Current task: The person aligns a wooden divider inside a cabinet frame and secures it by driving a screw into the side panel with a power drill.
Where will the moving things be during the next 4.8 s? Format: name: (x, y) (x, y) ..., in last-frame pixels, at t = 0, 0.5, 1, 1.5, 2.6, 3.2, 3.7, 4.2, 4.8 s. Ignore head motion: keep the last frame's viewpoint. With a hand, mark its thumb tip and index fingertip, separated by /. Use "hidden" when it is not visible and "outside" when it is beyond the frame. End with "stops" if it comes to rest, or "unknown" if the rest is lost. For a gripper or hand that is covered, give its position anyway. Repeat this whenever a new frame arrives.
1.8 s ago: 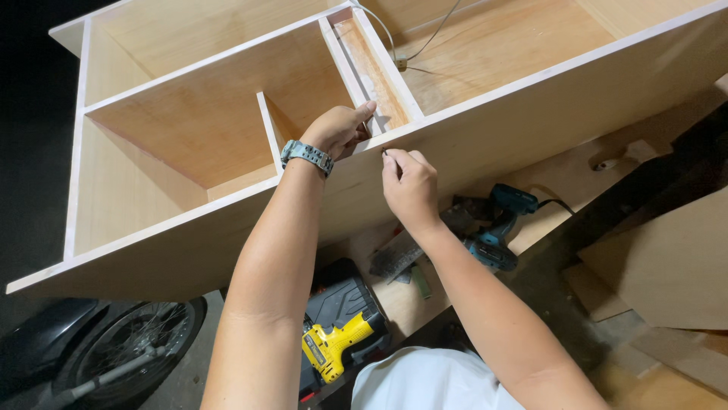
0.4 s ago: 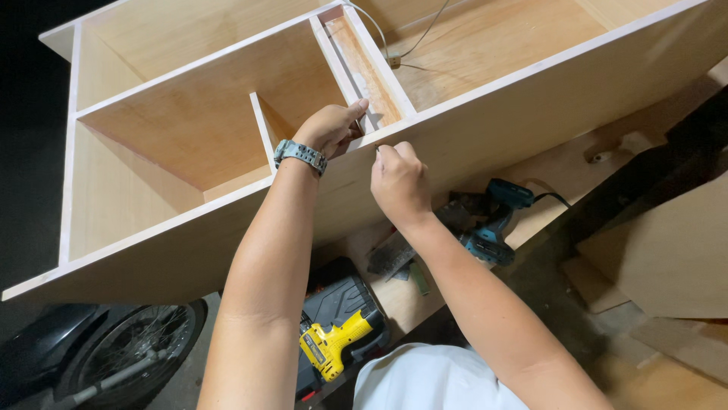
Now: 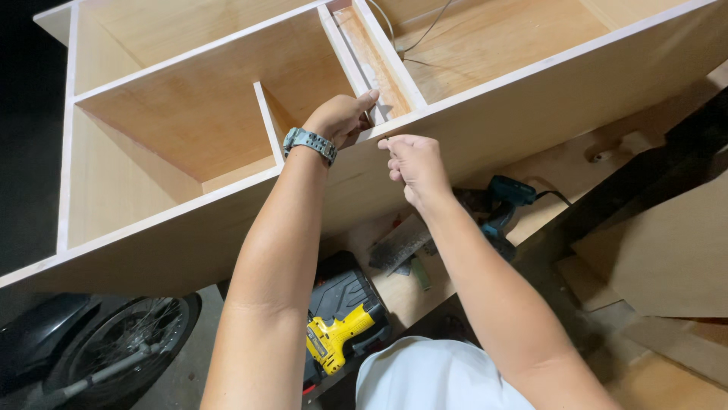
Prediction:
yellow cordless drill: (329, 342) (329, 342) (329, 342) (329, 342) (329, 342) (315, 343) (433, 315) (469, 270) (446, 253)
right hand: (389, 152)/(380, 149) (391, 154)/(381, 150) (390, 147)/(392, 160) (393, 146)/(391, 155) (387, 244)/(382, 247) (343, 342)/(317, 316) (435, 316)/(431, 285) (438, 280)/(457, 268) (420, 262)/(434, 257)

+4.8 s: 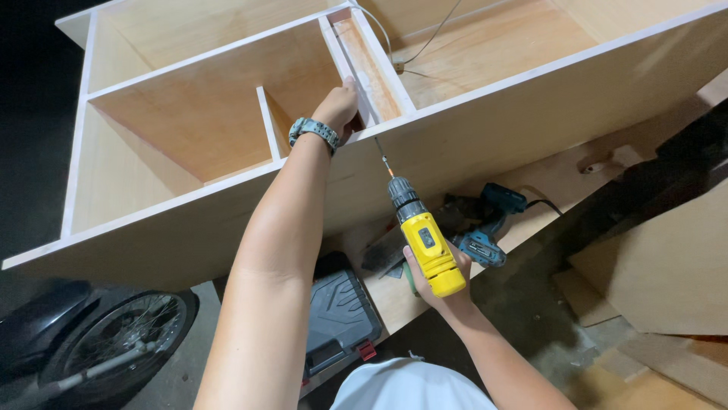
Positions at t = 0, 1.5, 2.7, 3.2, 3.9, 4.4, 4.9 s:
left hand: (349, 86)/(357, 114) (355, 85)/(363, 105) (354, 103)/(355, 76) (356, 79)/(358, 121) (351, 78)/(362, 111) (358, 78)/(347, 63) (349, 83)/(349, 67)
right hand: (404, 255)/(418, 251) (407, 259)/(421, 241) (397, 259)/(413, 238) stops

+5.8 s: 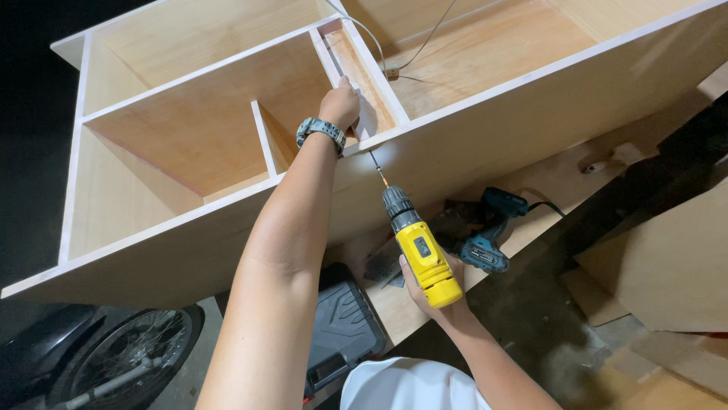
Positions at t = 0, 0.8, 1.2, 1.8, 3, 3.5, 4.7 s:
yellow cordless drill: (423, 255) (418, 255) (416, 254) (416, 250) (408, 237) (405, 235) (438, 254)
left hand: (355, 93)/(344, 91) (352, 85)/(352, 105) (356, 89)/(353, 104) (358, 89)/(348, 98) (349, 97)/(351, 87) (361, 95)/(348, 84) (358, 87)/(351, 125)
right hand: (400, 263)/(412, 255) (396, 265)/(411, 249) (395, 268)/(410, 246) (395, 261)/(410, 238) (392, 252)/(404, 229) (394, 252)/(403, 239) (424, 279)/(435, 261)

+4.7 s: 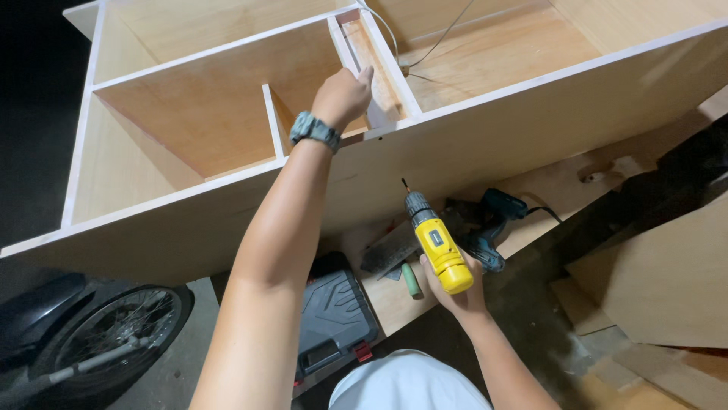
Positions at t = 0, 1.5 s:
yellow cordless drill: (438, 245) (454, 268)
left hand: (373, 74)/(363, 111) (370, 145)/(349, 150)
right hand: (422, 267)/(434, 251) (435, 293)/(458, 267)

